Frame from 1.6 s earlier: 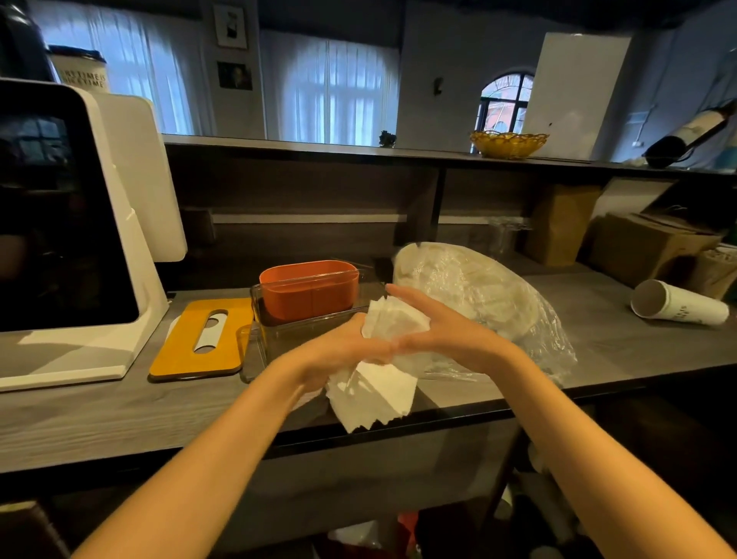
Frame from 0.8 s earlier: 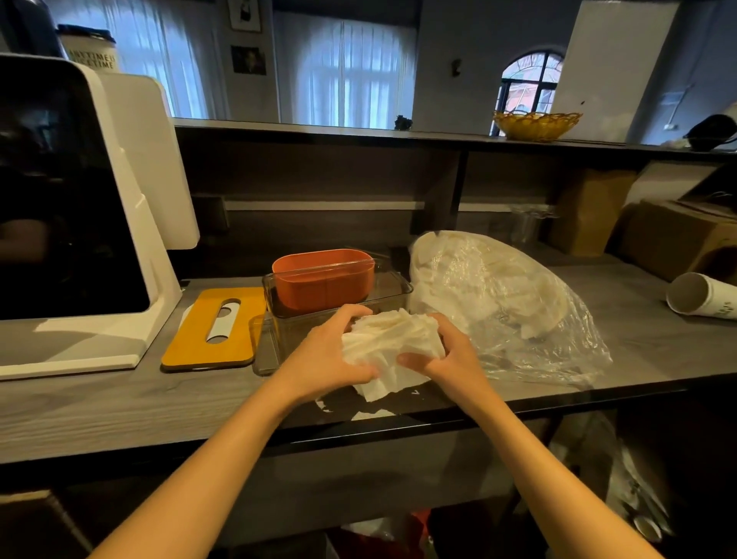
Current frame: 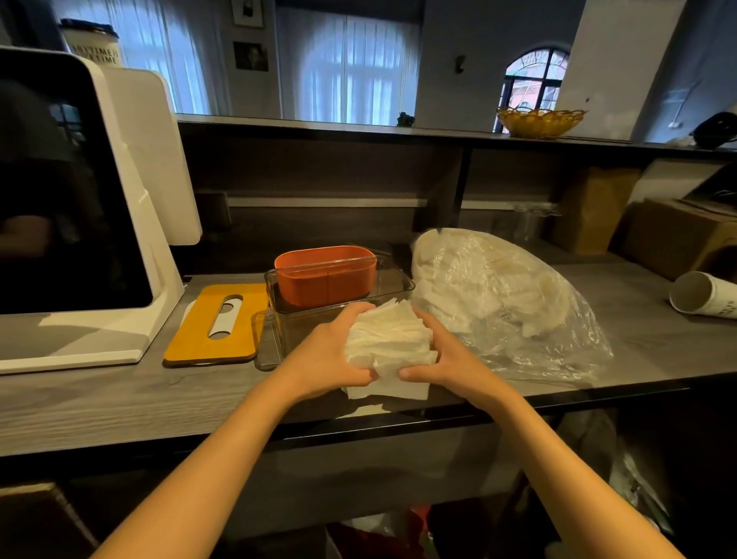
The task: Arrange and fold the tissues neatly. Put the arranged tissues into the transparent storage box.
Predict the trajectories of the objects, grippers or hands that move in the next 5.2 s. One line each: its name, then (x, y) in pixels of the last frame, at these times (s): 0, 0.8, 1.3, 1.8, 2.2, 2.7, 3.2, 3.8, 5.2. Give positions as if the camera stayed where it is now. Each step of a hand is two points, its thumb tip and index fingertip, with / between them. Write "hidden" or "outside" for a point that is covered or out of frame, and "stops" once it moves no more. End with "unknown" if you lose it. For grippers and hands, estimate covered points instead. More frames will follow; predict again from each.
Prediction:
stack of white folded tissues: (389, 347) (385, 358) (386, 361) (393, 356) (392, 358) (394, 358) (380, 347) (383, 345) (355, 349)
left hand: (383, 372)/(378, 306) (382, 382)/(383, 339) (382, 379)/(383, 342) (384, 371)/(379, 325) (383, 372)/(385, 328) (381, 366)/(370, 305) (376, 324)/(376, 322) (382, 341)/(372, 313) (359, 359)/(318, 305)
right hand: (394, 374)/(401, 311) (403, 324)/(408, 304) (392, 308)/(383, 312) (415, 296)/(405, 291) (394, 306)/(387, 303) (440, 254)/(432, 260) (418, 323)/(405, 324) (408, 326)/(404, 317) (379, 318)/(380, 318)

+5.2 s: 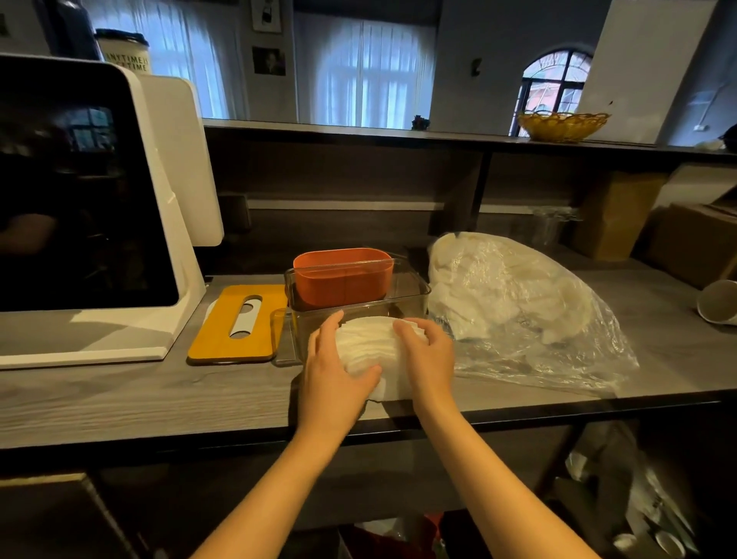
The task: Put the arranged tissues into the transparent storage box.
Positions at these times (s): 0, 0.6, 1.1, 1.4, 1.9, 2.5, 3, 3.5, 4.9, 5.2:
stack of white folded tissues: (374, 352) (378, 361) (377, 367) (382, 365) (382, 370) (376, 373) (374, 373) (365, 347) (392, 343) (382, 340)
left hand: (379, 361)/(339, 307) (354, 320)/(357, 321) (363, 321)/(358, 320) (404, 372)/(386, 306) (389, 402)/(393, 322) (391, 395)/(388, 317) (389, 358)/(383, 316) (380, 358)/(382, 315) (387, 304)/(398, 309) (381, 349)/(367, 299)
right hand: (399, 321)/(399, 321) (408, 325)/(398, 323) (401, 325)/(393, 326) (413, 323)/(398, 320) (409, 317)/(386, 334) (408, 312)/(383, 340) (366, 401)/(385, 312) (369, 352)/(367, 310) (380, 340)/(379, 322) (392, 361)/(370, 318)

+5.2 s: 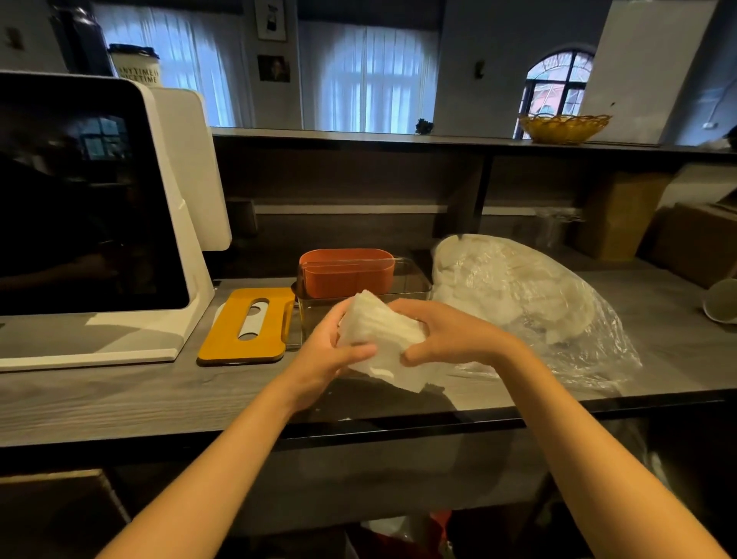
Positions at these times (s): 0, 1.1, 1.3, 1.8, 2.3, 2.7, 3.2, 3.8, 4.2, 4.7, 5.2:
stack of white folded tissues: (385, 340) (372, 362) (381, 362) (380, 364) (360, 359) (360, 359) (362, 358) (363, 359) (370, 346) (363, 362) (369, 352)
left hand: (384, 348)/(370, 300) (378, 371)/(375, 300) (388, 380)/(378, 306) (375, 372)/(375, 341) (362, 340)/(355, 349) (334, 312)/(353, 346) (358, 315)/(360, 340) (373, 346)/(358, 346) (355, 365)/(373, 310) (351, 374)/(363, 316) (349, 323)/(349, 314)
right hand: (395, 360)/(373, 319) (379, 377)/(369, 315) (382, 386)/(387, 307) (415, 352)/(398, 339) (444, 266)/(428, 258) (376, 325)/(367, 307) (378, 310)/(371, 312) (380, 313)/(378, 324) (382, 352)/(376, 290) (377, 371)/(378, 322) (377, 336)/(393, 305)

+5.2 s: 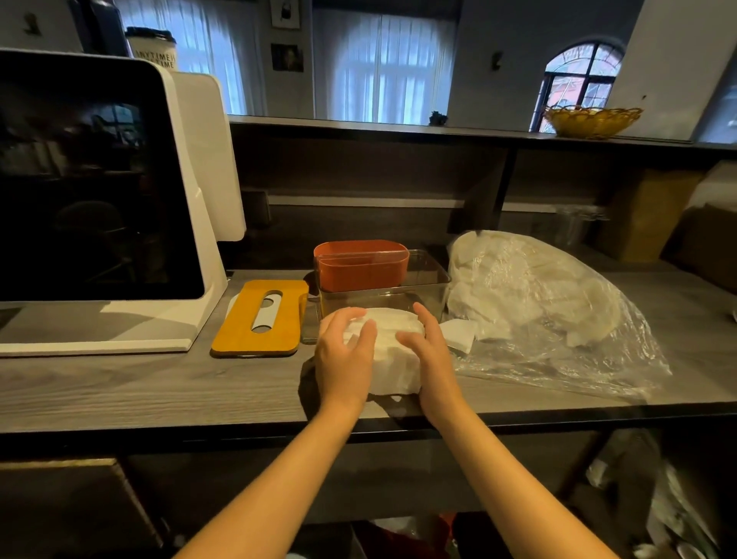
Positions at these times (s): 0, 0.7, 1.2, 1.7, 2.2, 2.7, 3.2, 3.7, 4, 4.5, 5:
stack of white folded tissues: (387, 349) (379, 355) (376, 357) (378, 365) (372, 369) (379, 370) (402, 325) (395, 330) (392, 336) (387, 340) (394, 342)
left hand: (367, 319)/(367, 310) (359, 320)/(346, 312) (359, 327)/(350, 304) (367, 324)/(363, 303) (381, 381)/(376, 302) (378, 378)/(374, 336) (406, 309)/(400, 312) (391, 310)/(385, 316) (388, 315)/(389, 327) (386, 315)/(393, 334) (389, 314)/(396, 328)
right hand: (396, 334)/(412, 302) (392, 321)/(398, 314) (399, 317)/(399, 315) (392, 322)/(391, 320) (397, 311)/(391, 317) (382, 382)/(391, 309) (438, 269)/(400, 291) (396, 322)/(405, 322) (406, 306)/(406, 325) (441, 233)/(431, 234) (410, 312)/(396, 316)

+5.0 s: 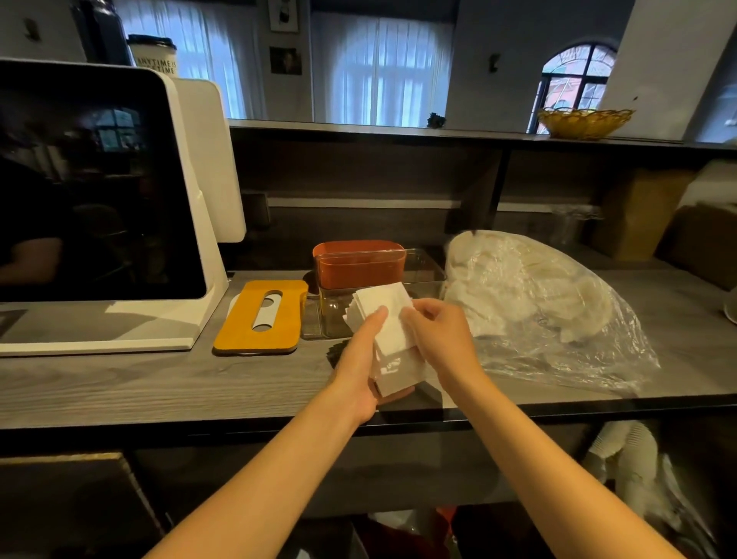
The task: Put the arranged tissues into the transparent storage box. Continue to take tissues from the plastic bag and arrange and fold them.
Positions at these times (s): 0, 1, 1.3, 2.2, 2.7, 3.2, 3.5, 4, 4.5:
stack of white folded tissues: (389, 337) (356, 242) (352, 248) (343, 294) stops
single white folded tissue: (447, 334) (447, 334) (447, 334) (447, 334) (447, 334) (447, 334) (447, 334) (441, 334) (485, 327)
left hand: (385, 311)/(393, 325) (333, 202)/(349, 225) (305, 227)/(315, 247) (314, 239)/(322, 267) (306, 237)/(316, 262) (314, 208)/(325, 219) (401, 233)/(416, 240) (434, 312)/(450, 318) (511, 332)/(506, 324)
right hand: (405, 310)/(393, 314) (356, 229)/(354, 237) (352, 238)/(356, 245) (336, 249)/(356, 264) (359, 219)/(363, 248) (372, 199)/(352, 224) (452, 233)/(439, 240) (447, 343)/(446, 342) (498, 298)/(496, 296)

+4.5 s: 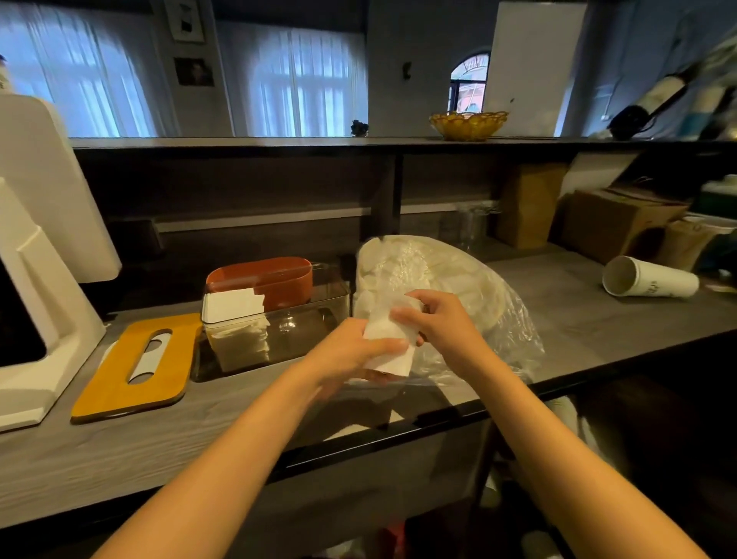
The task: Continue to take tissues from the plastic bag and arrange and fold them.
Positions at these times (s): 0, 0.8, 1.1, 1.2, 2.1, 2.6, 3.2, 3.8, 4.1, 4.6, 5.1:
single white folded tissue: (391, 335) (416, 339) (386, 294) (369, 265) (360, 273) (365, 283) (380, 289) (425, 296) (408, 299) (360, 258) hidden
clear plastic bag of tissues: (441, 302) (441, 302) (441, 302) (436, 300) (428, 296) (430, 298) (435, 295) (440, 300) (427, 298) (436, 305) (445, 304)
loose bunch of white tissues: hidden hidden hidden hidden hidden hidden hidden (458, 315) (459, 304) (441, 218) (389, 259)
left hand: (405, 341)/(404, 332) (427, 322)/(431, 325) (403, 288)/(406, 299) (384, 266)/(396, 283) (371, 273)/(380, 282) (377, 277)/(388, 286) (392, 275)/(402, 281) (438, 295)/(437, 266) (418, 299)/(420, 307) (379, 261)/(382, 269) (350, 262)/(379, 256)
right hand: (392, 307)/(389, 306) (480, 315)/(458, 343) (452, 305)/(427, 330) (451, 296)/(422, 318) (424, 269)/(410, 278) (409, 277)/(430, 280) (444, 259)/(443, 292) (459, 277)/(466, 304) (472, 261)/(468, 272) (465, 192)/(464, 206) (412, 239)/(407, 246)

